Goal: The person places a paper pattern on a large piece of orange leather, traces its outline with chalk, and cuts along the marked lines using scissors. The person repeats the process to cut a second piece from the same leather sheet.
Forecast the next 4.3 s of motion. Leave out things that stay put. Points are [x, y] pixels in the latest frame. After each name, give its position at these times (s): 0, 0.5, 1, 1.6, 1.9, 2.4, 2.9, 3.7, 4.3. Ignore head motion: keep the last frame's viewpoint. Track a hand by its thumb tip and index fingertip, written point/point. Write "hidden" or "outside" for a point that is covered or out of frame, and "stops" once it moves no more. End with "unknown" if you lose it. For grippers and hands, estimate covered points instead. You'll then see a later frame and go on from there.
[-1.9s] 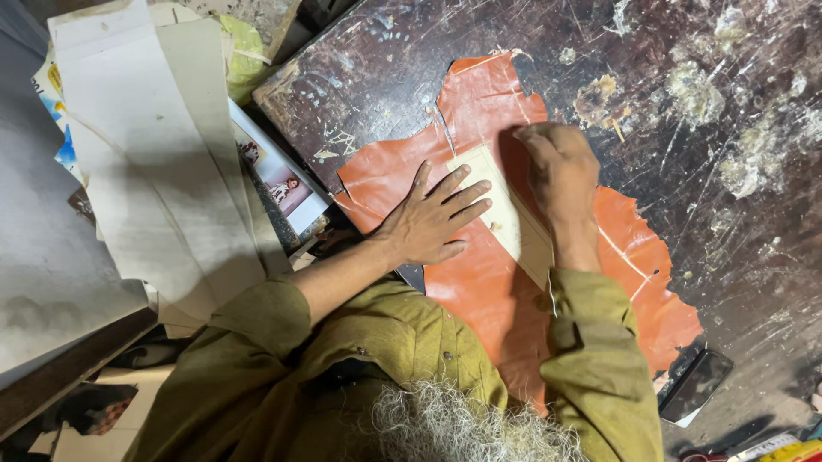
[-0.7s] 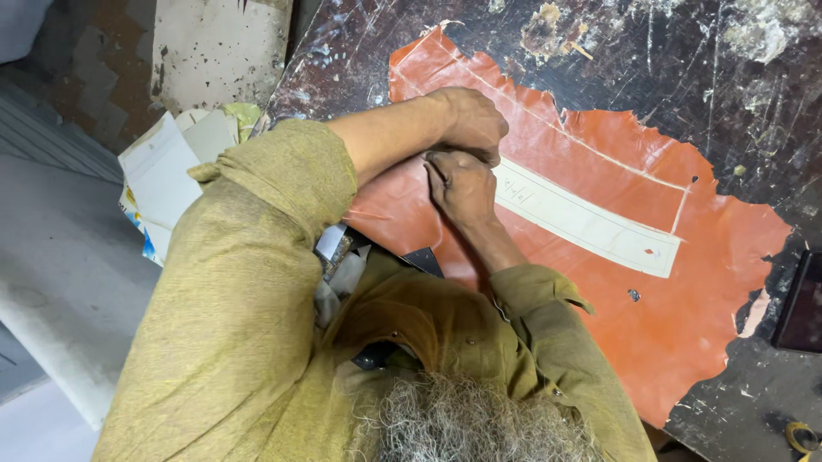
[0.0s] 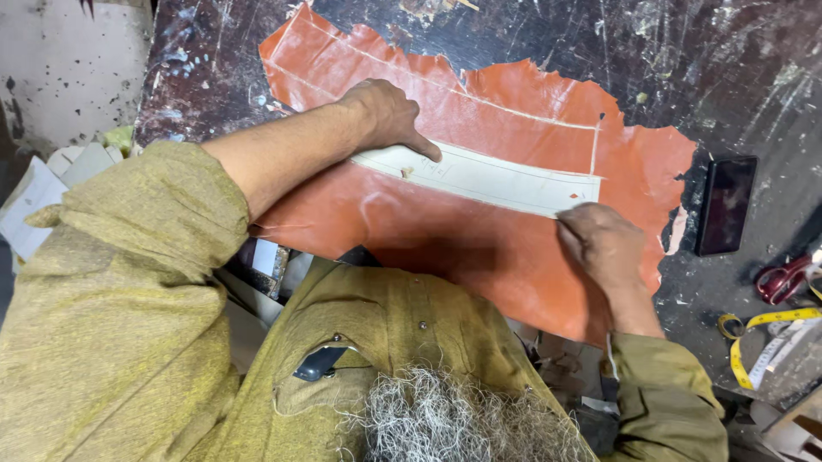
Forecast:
curved paper pattern: [469, 177] [458, 167] [478, 174] [481, 175] [479, 175] [479, 178] [477, 178] [485, 177] [490, 121]
small piece of chalk: hidden [587, 233] [598, 232] [603, 222] [578, 175] [646, 183] [627, 194] [660, 238] [693, 283]
left hand: [424, 166]/[405, 134] [458, 211]/[484, 185] [495, 248]/[519, 203] [502, 252]/[531, 205] [512, 258]/[547, 205] [512, 258]/[546, 206] [511, 259]/[545, 206] [500, 229]/[532, 185] [483, 93]/[479, 95]
right hand: [560, 222]/[561, 215] [588, 233]/[592, 230] [597, 234]/[610, 222] [602, 223]/[608, 218] [585, 180]/[585, 175] [646, 189]/[647, 188] [624, 205]/[632, 197] [657, 243]/[664, 236] [696, 282]/[717, 282]

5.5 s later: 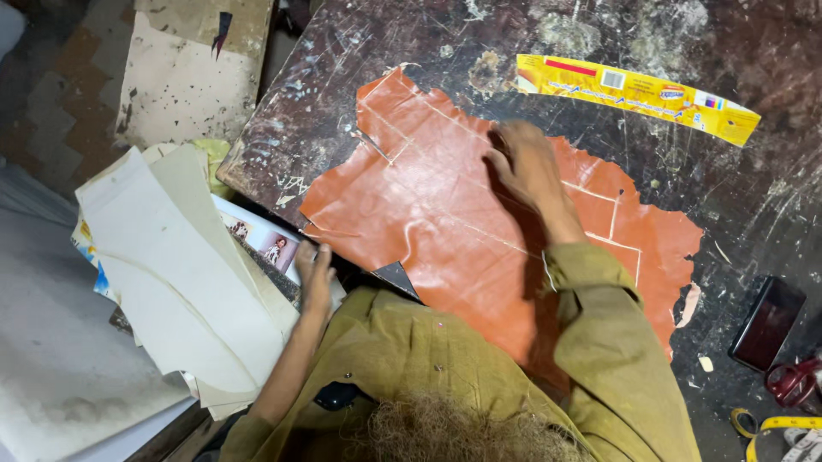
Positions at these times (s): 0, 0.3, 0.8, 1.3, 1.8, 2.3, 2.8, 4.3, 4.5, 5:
large orange leather sheet: [488, 231] [474, 233] [427, 137] [577, 174] [515, 206] [596, 154] [559, 131] [558, 259] [568, 275] [580, 294]
red-handled scissors: [796, 382] [796, 382] [796, 382] [796, 382] [796, 382] [796, 382] [796, 382] outside [748, 409] [640, 409]
left hand: [324, 235]/[305, 229] [385, 266]/[356, 256] unknown
right hand: [489, 152]/[497, 128] [418, 138]/[445, 108] [539, 95]/[524, 104] [698, 306]/[715, 287] [683, 369]/[670, 354] outside [797, 319]/[762, 291] outside [741, 443]/[732, 444] [656, 437]/[666, 446]

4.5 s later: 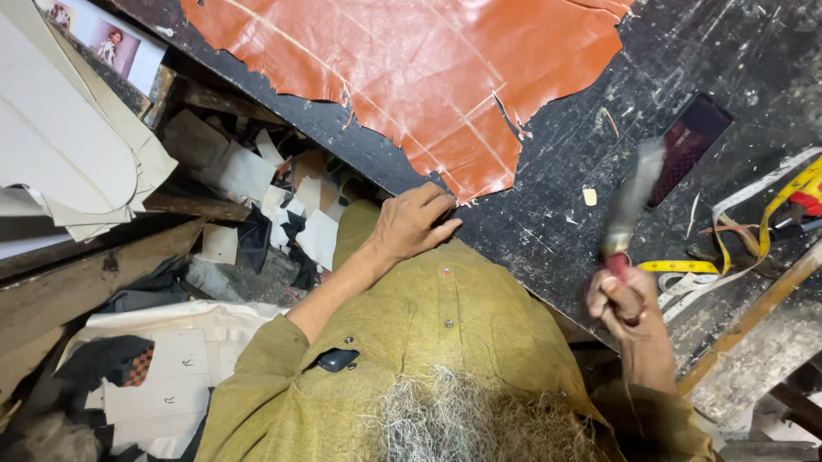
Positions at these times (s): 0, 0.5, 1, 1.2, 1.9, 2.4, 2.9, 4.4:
large orange leather sheet: [430, 64] [446, 93] [441, 93] [442, 94] [460, 57] [456, 38] [446, 32] outside
red-handled scissors: [623, 244] [510, 244] [505, 242] [500, 225] [481, 197] [453, 164] [415, 132] [351, 72]
left hand: [457, 223]/[450, 205] [461, 211]/[461, 200] [459, 211]/[461, 202] [461, 212]/[461, 202] [462, 211]/[460, 206] [456, 210]/[457, 212] [459, 211]/[459, 209] [305, 96]/[288, 65]
right hand: [607, 280]/[602, 283] [522, 272]/[533, 284] [514, 271]/[529, 285] [509, 255]/[526, 267] [491, 227]/[510, 235] [469, 194]/[483, 209] [433, 159]/[456, 176] [375, 105]/[406, 116]

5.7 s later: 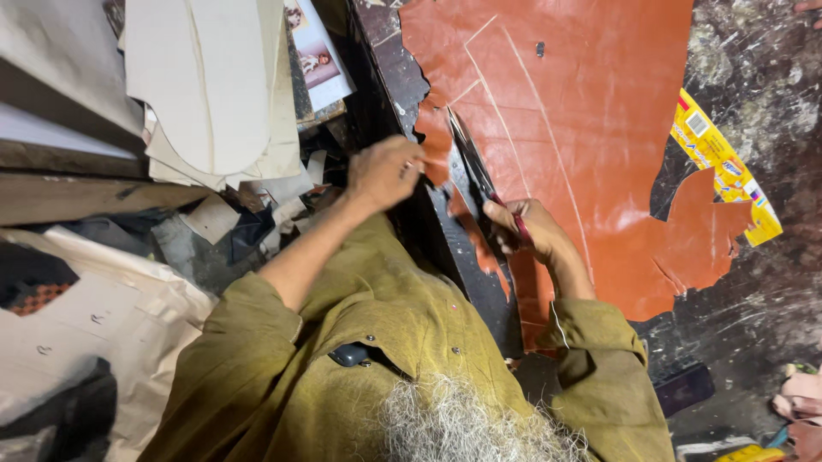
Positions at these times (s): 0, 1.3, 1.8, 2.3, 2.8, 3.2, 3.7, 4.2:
large orange leather sheet: [572, 148] [548, 133] [540, 125] [563, 141] [556, 150] [551, 149] [550, 151] [556, 224]
red-handled scissors: [488, 186] [422, 141] [424, 252] [474, 359] [473, 362] [480, 362] [505, 394] [553, 392]
left hand: [414, 160]/[418, 153] [427, 92]/[433, 85] [435, 105]/[447, 95] [530, 343]/[548, 342] [525, 342]/[534, 346] [523, 341]/[533, 345] [525, 335]/[539, 340] [525, 342]/[541, 343]
right hand: [487, 205]/[495, 232] [402, 141]/[383, 165] [413, 266]/[391, 276] [463, 373]/[433, 358] [462, 352]/[437, 350] [473, 352]/[447, 350] [487, 416]/[465, 414] [547, 419]/[552, 433]

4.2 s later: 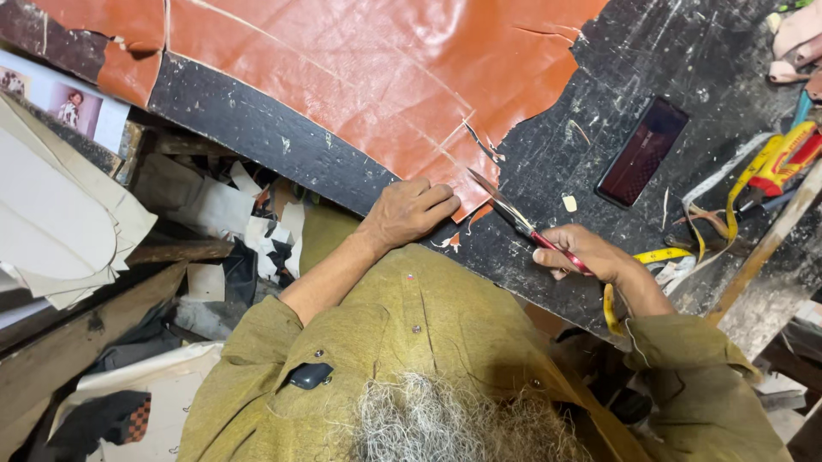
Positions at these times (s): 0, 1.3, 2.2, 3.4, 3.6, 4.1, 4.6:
large orange leather sheet: [372, 71] [413, 58] [402, 43] [398, 9] [394, 11] outside outside
red-handled scissors: [527, 228] [480, 177] [423, 125] [337, 57] [321, 51] [281, 27] [269, 24]
right hand: [533, 257]/[549, 265] [484, 210]/[508, 215] [435, 159]/[461, 163] [353, 88]/[384, 97] [339, 88]/[371, 91] [294, 61]/[325, 69] [284, 64]/[325, 61]

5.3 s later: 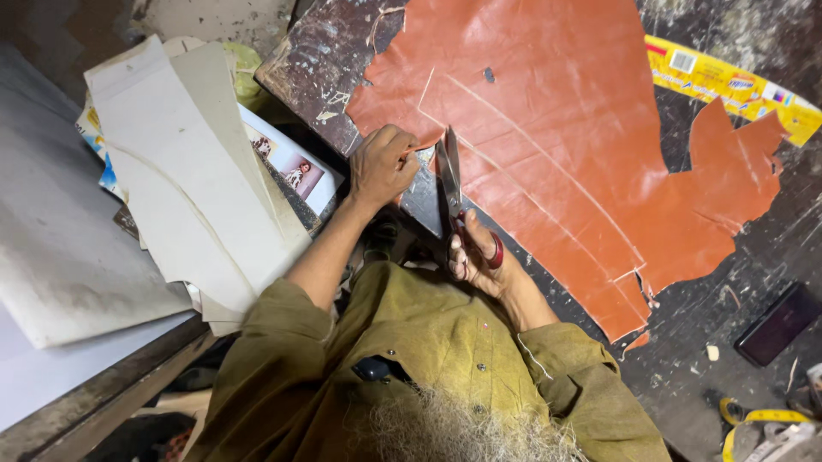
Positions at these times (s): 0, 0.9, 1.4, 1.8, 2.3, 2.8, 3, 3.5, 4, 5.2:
large orange leather sheet: [546, 141] [549, 141] [583, 152] [583, 152] [583, 152] [583, 152] [583, 152] [559, 163] [548, 166] [541, 159]
red-handled scissors: [457, 212] [464, 228] [593, 353] [612, 361] [632, 361] [595, 383] [578, 384] [577, 353] [577, 343] [581, 377]
curved orange leather strip: hidden [543, 239] [544, 239] [546, 247] [541, 248] [776, 250] [794, 228] stops
left hand: [413, 151]/[415, 140] [419, 166]/[425, 150] [475, 156]/[479, 146] [460, 155]/[475, 144] [503, 144]/[498, 147] [800, 215]/[817, 180] [629, 267]/[647, 264] [591, 309]/[604, 306] [597, 305]/[597, 300] [524, 202]/[530, 193]
right hand: [472, 213]/[456, 240] [466, 249]/[458, 271] [584, 374]/[554, 368] [602, 381]/[574, 376] [626, 386]/[598, 383] [584, 406]/[571, 410] [586, 416]/[566, 420] [568, 362]/[542, 364] [565, 358]/[531, 362] [578, 400]/[549, 400]

